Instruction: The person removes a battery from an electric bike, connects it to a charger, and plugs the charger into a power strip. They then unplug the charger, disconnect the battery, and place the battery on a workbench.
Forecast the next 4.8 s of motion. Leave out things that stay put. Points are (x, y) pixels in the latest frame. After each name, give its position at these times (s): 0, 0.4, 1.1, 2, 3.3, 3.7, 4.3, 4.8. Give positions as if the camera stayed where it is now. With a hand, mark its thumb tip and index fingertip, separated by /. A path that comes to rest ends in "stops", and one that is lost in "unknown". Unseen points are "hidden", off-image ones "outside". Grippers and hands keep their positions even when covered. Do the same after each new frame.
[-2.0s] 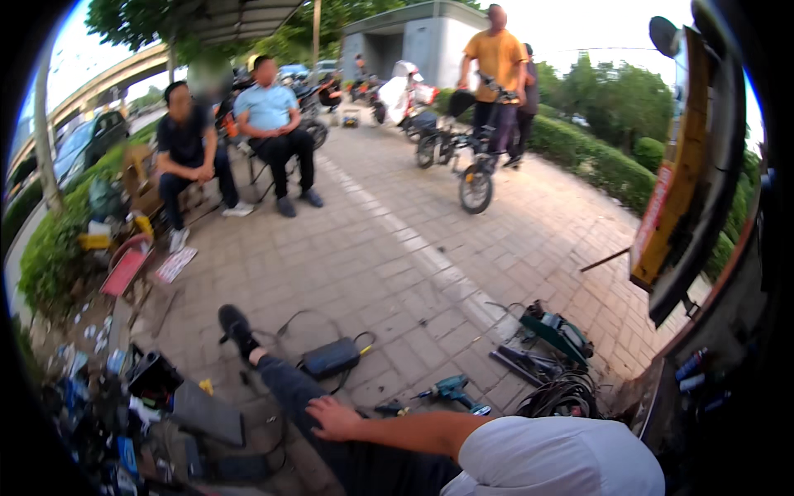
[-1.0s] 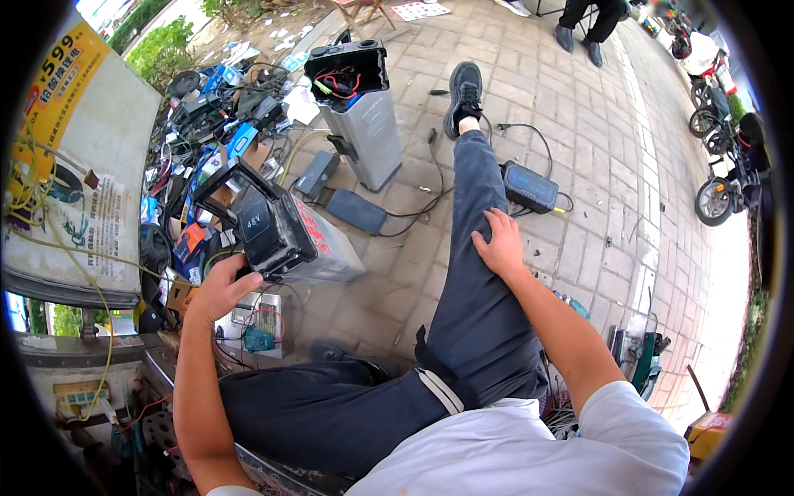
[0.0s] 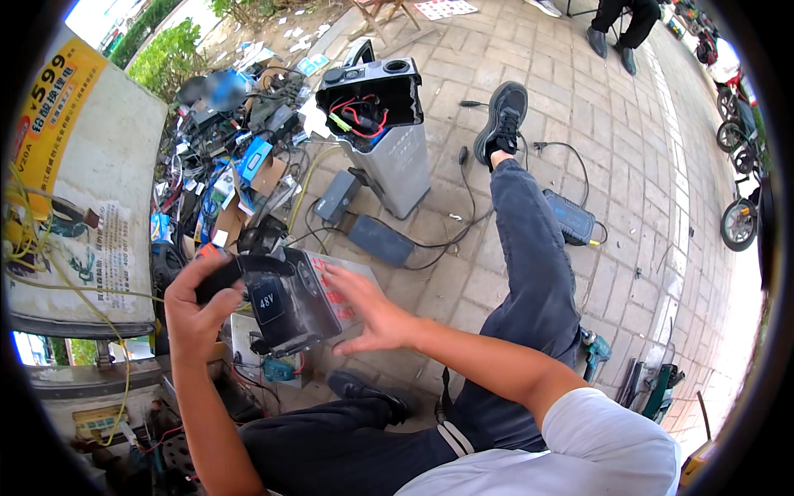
grey 48V battery pack with black top and handle: (304, 298) (341, 322) (346, 292) (330, 292) (330, 292) (330, 292) (330, 292) (346, 288)
black charger with yellow label: (336, 197) (336, 197) (336, 197) (338, 201) (312, 217) (308, 243) (327, 229) (342, 227)
black charging cable with round plug: hidden hidden hidden hidden hidden (461, 189) (434, 234) (406, 292)
left hand: (238, 295)/(221, 252) (335, 297)/(301, 284) (249, 204)/(258, 217) (302, 221)/(307, 227) (274, 249)/(260, 243) (314, 271)/(292, 247) (293, 238)/(291, 228) (335, 362)/(301, 278)
right hand: (340, 352)/(330, 270) (369, 345)/(367, 279) (427, 313)/(411, 270) (395, 251)/(401, 236) (394, 232)/(397, 225) (447, 182)/(449, 188) (443, 243)/(438, 228) (430, 290)/(408, 284)

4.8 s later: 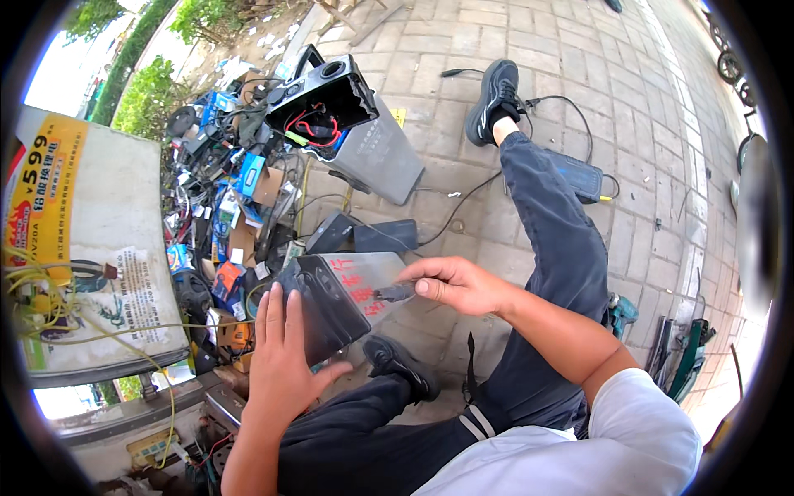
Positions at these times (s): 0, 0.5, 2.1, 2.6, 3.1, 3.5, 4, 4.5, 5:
grey 48V battery pack with black top and handle: (337, 298) (335, 300) (362, 315) (363, 303) (362, 291) stops
black charging cable with round plug: (395, 293) (404, 280) (468, 330) (393, 345) (399, 339) (399, 337) (401, 335) (395, 336) (394, 336)
left hand: (339, 367)/(291, 297) (262, 295)/(260, 282) (247, 324)/(271, 336) (229, 341)/(263, 319) (357, 362)/(313, 300) (355, 361)/(311, 302) (360, 362)/(319, 301) (364, 365)/(327, 306) (358, 363)/(337, 316)
right hand: (417, 289)/(397, 284) (423, 282)/(402, 280) (483, 343)/(465, 329) (403, 365)/(408, 343) (411, 353)/(413, 339) (412, 346)/(405, 332) (415, 343)/(409, 333) (406, 348)/(410, 336) (398, 348)/(402, 329)

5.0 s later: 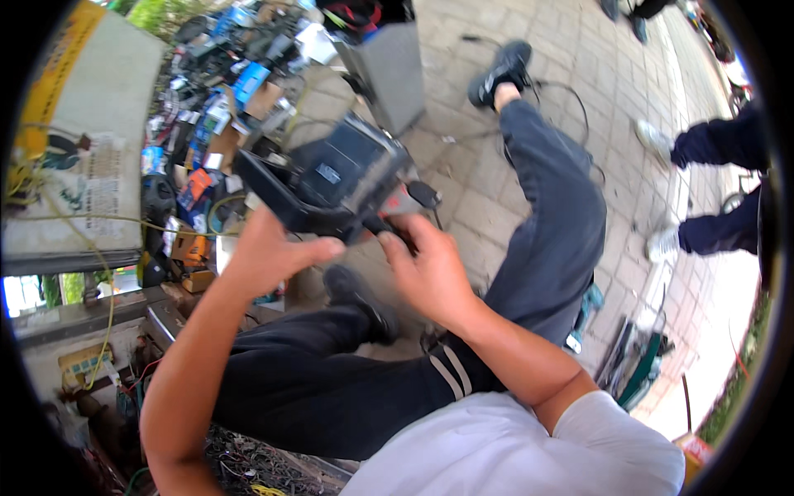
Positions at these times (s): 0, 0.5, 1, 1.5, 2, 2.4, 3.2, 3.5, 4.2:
grey 48V battery pack with black top and handle: (347, 177) (386, 198) stops
black charger with yellow label: hidden (306, 151) (306, 151) (315, 146) (314, 138) (283, 99) (327, 129) stops
left hand: (334, 246)/(321, 191) (237, 230)/(235, 227) (285, 216)/(279, 218) (310, 170)/(306, 145) (317, 164)/(302, 138) (279, 117)/(271, 114) (271, 205)/(263, 207) (236, 178)/(234, 176) (268, 189)/(264, 187)
right hand: (381, 238)/(388, 222) (421, 150)/(419, 109) (298, 142)/(322, 124) (317, 89)/(328, 73) (339, 92)/(338, 75) (342, 98)/(340, 77) (408, 64)/(418, 59) (580, 120)/(582, 114) (595, 168)/(599, 164)

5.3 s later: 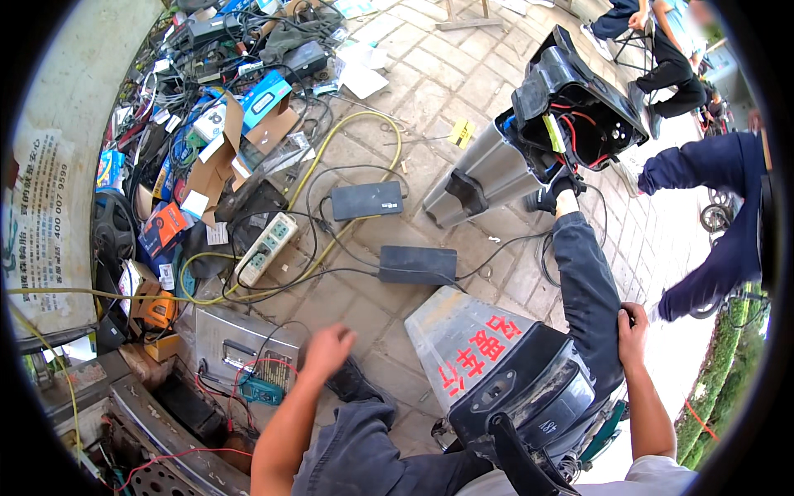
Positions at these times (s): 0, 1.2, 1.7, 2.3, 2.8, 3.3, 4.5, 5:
left hand: (352, 335)/(345, 332) (351, 338)/(361, 351) outside outside/(497, 488) outside unknown
right hand: (624, 312)/(624, 307) (620, 309)/(620, 303) (599, 333)/(604, 315) (611, 351)/(612, 334) stops

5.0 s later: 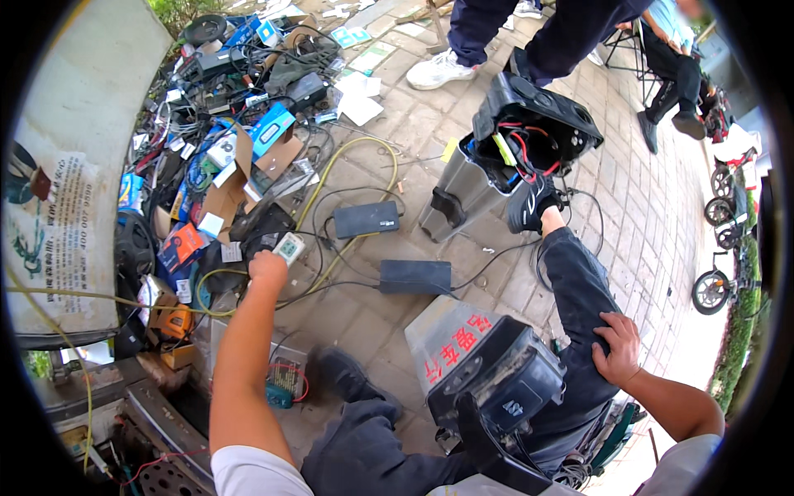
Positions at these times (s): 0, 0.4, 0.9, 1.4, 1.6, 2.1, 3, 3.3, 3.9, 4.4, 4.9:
grey 48V battery pack with black top and handle: (484, 370) (484, 370) (484, 370) (484, 370) (484, 370) (470, 349) (485, 349) (487, 361) (489, 372) (487, 360) (460, 367)
black charging cable with round plug: (521, 422) (521, 422) (521, 422) (521, 422) (521, 422) (495, 401) hidden hidden hidden hidden hidden
left hand: (279, 274)/(271, 266) (278, 267)/(274, 268) (268, 279)/(242, 260) (398, 489)/(363, 437) (447, 437)/(402, 384) (461, 402)/(427, 366) (477, 402)/(434, 366) (485, 417)/(440, 369) (496, 391)/(436, 336) (477, 411)/(423, 366) (450, 416)/(389, 382)
right hand: (599, 349)/(601, 334) (600, 348)/(602, 332) (597, 347)/(600, 332) (546, 389)/(559, 365) (534, 409)/(555, 389) (473, 406)/(497, 374) (596, 316)/(600, 237) (592, 337)/(593, 301) (514, 402)/(534, 335) unknown

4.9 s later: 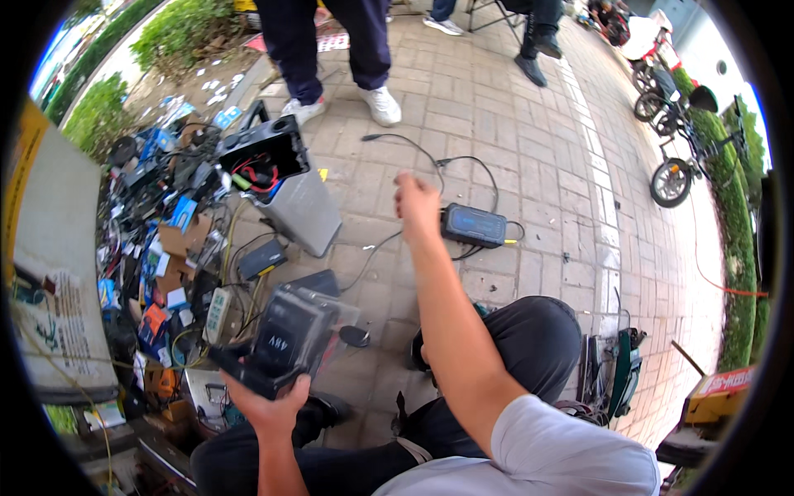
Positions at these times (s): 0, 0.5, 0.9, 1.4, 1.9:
grey 48V battery pack with black top and handle: (292, 337) (320, 326) (312, 337) stops
black charger cord with connector: (382, 243) (451, 206) (405, 160) (434, 333) (501, 284)
left hand: (297, 378)/(238, 351) (312, 389)/(261, 364) (349, 386)/(265, 359) (421, 342)/(417, 326) (441, 405)/(440, 397)
right hand: (401, 175)/(396, 185) (442, 189)/(452, 191) (401, 135)/(397, 146) (424, 360)/(427, 360) (501, 284)/(479, 273)

